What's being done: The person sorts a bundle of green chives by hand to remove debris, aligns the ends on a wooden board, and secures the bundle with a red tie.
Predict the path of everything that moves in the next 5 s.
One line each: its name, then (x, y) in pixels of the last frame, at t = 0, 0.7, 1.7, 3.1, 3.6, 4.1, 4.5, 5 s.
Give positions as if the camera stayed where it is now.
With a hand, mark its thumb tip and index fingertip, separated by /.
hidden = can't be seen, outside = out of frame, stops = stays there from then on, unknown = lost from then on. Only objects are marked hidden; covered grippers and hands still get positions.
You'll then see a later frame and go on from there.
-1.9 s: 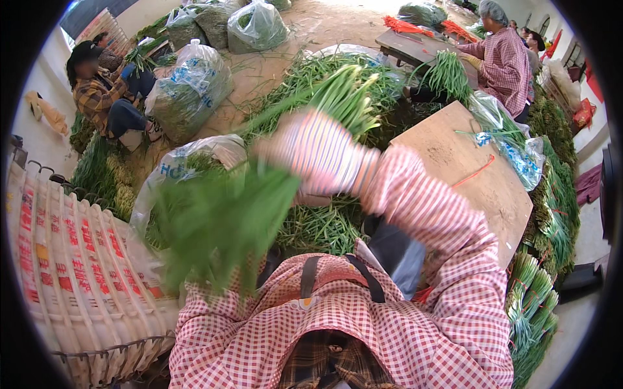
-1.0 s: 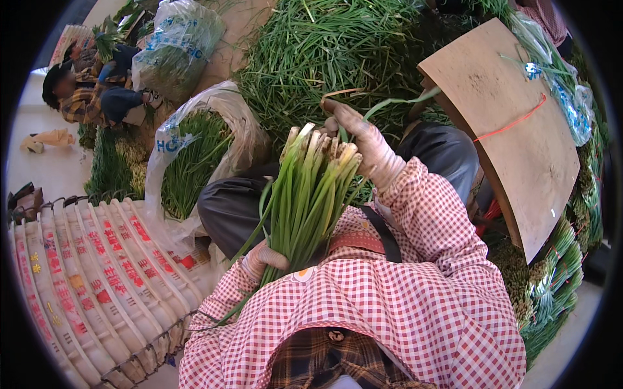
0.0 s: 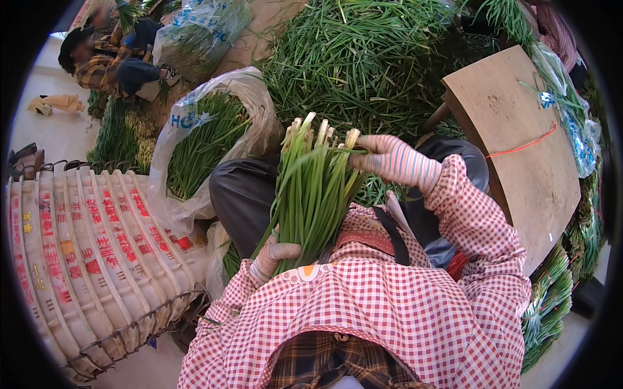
bundle of green chives: (310, 199) (321, 198) (334, 203) (349, 218) (340, 217) (329, 230) (327, 228) (323, 211)
left hand: (301, 252)/(313, 215) (318, 256)/(304, 202) (326, 243)/(314, 205) (329, 254)/(327, 215) (322, 253)/(319, 214) (322, 256)/(312, 212) (321, 259)/(313, 215) (314, 260)/(301, 212)
right hand: (349, 164)/(339, 152) (399, 99)/(395, 92) (365, 116)/(363, 106) (352, 148)/(349, 140) (365, 88)/(365, 80) (319, 215)/(315, 204) (326, 214)/(321, 205) (373, 133)/(369, 106)

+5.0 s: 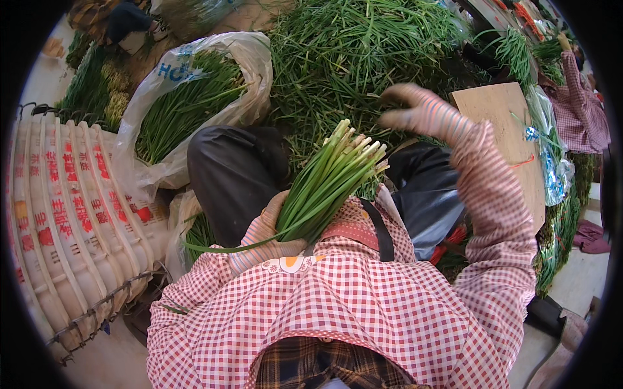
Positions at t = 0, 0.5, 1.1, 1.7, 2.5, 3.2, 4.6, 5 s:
bundle of green chives: (321, 193) (319, 192) (299, 189) (316, 192) (300, 180) (303, 182) (307, 181) (302, 182)
left hand: (306, 245)/(296, 191) (310, 244)/(292, 186) (276, 251)/(290, 199) (300, 247)/(309, 199) (288, 219)/(288, 188) (289, 222)/(290, 193) (282, 216)/(291, 183) (294, 223)/(297, 193)
right hand: (385, 124)/(382, 98) (348, 153)/(339, 145) (480, 40)/(483, 36) (346, 114)/(333, 116) (362, 140)/(353, 119) (359, 136)/(352, 128) (327, 146)/(315, 130) (351, 119)/(347, 110)

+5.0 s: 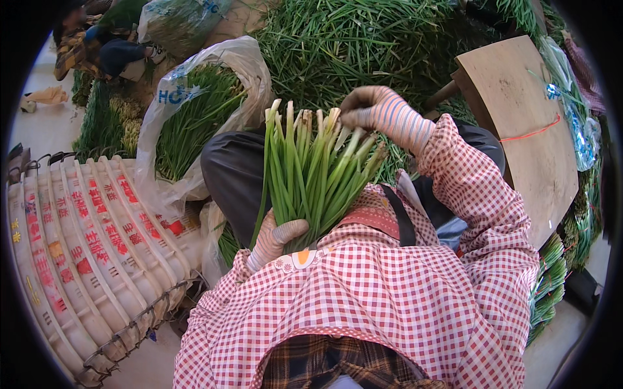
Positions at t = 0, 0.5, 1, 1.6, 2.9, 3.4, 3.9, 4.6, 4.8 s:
bundle of green chives: (308, 183) (294, 182) (303, 180) (295, 183) (317, 177) (307, 176) (290, 186) (298, 188) (298, 186)
left hand: (304, 225)/(307, 193) (300, 226)/(291, 193) (305, 228)/(297, 198) (287, 226)/(289, 199) (308, 224)/(305, 192) (302, 223)/(297, 190) (287, 227)/(286, 196) (298, 228)/(300, 194) (302, 229)/(300, 192)
right hand: (347, 108)/(343, 99) (336, 172)/(332, 163) (335, 143)/(332, 134) (378, 33)/(379, 2) outside (318, 126)/(322, 124) (341, 166)/(325, 152) (354, 163)/(341, 151) (339, 168)/(331, 154)

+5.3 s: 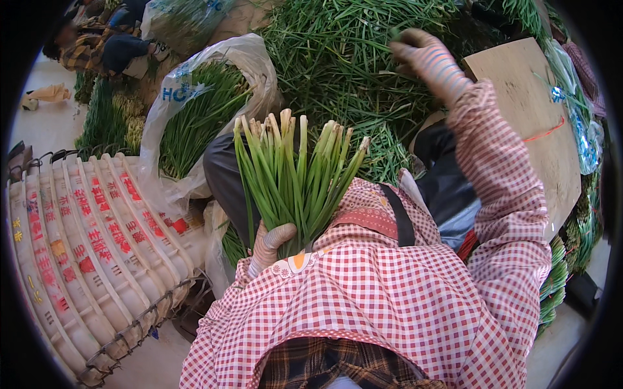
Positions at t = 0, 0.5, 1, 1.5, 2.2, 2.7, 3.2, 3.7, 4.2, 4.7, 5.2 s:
bundle of green chives: (295, 187) (293, 183) (301, 181) (321, 180) (322, 182) (302, 177) (328, 184) (331, 202) (321, 173) (349, 186) (415, 56)
left hand: (293, 228)/(293, 195) (293, 223)/(294, 192) (301, 220)/(300, 191) (319, 231)/(310, 201) (319, 234)/(309, 198) (304, 232)/(298, 199) (310, 228)/(308, 179) (319, 216)/(296, 139) (345, 173)/(313, 109) (362, 146)/(362, 126) (300, 194)/(308, 178)
right hand: (388, 43)/(386, 41) (345, 158)/(338, 161) (340, 154)/(324, 141) (325, 119)/(318, 101) (347, 66)/(350, 59) (387, 111)/(381, 97) (363, 84)/(317, 84) (367, 99)/(342, 117) (410, 100)/(328, 98) (373, 108)/(374, 104) outside

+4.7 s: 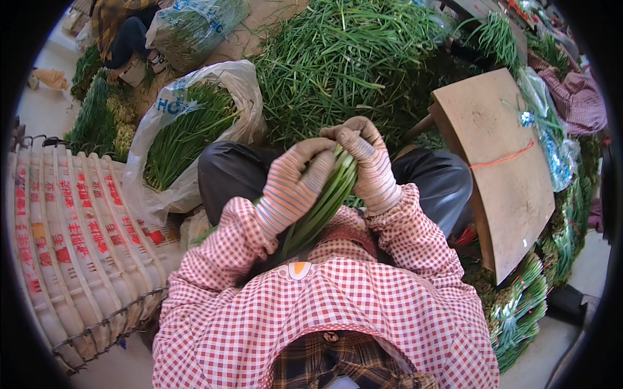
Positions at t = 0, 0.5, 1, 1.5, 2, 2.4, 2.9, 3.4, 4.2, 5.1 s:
bundle of green chives: (319, 199) (386, 89) (317, 86) (271, 111) (478, 50) (520, 64) (365, 55) (351, 63) (350, 65) (517, 156)
left hand: (332, 163)/(333, 147) (275, 202)/(283, 188) (278, 110)/(389, 138) (272, 160)/(313, 129) (463, 154)/(470, 111) (497, 78)/(502, 100) (404, 65)/(399, 34) (365, 67)/(377, 43) (375, 79)/(401, 69) (471, 49)/(456, 39)
right hand: (343, 131)/(344, 128) (408, 30)/(417, 11) (303, 141)/(278, 106) (281, 274)/(241, 264) (473, 105)/(486, 67) (508, 108)/(522, 87) (429, 70)/(432, 31) (403, 164)/(432, 85) (434, 145)/(435, 83) (513, 231)/(524, 206)

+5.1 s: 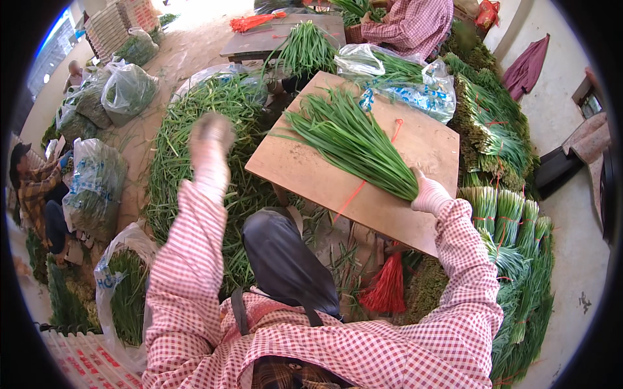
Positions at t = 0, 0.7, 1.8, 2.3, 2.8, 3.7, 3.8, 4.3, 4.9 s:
bundle of green chives: (355, 144) (346, 144) (316, 134) (316, 134) hidden hidden hidden hidden hidden
second bunch of green chives: hidden hidden hidden (139, 299) (139, 299) (158, 321) (157, 320) (152, 322) (151, 320)
clear plastic bag with blue lettering: (125, 292) (125, 292) (125, 292) (130, 309) (141, 308) (143, 326) (143, 326) (131, 338) (131, 338)
left hand: (222, 116)/(217, 114) (345, 249)/(362, 210) (292, 275)/(301, 244) (146, 328)/(135, 317) (133, 348)/(131, 354) (175, 361)/(174, 355) (176, 362)/(174, 356) (151, 362)/(148, 359) (136, 350)/(137, 339)
right hand: (418, 200)/(415, 168) (411, 191)/(408, 158) (386, 167)/(392, 122) (147, 279)/(145, 276) (116, 312)/(110, 308) (152, 323)/(141, 324) (153, 323)/(141, 324) (143, 320)/(134, 317) (146, 315)/(132, 317)

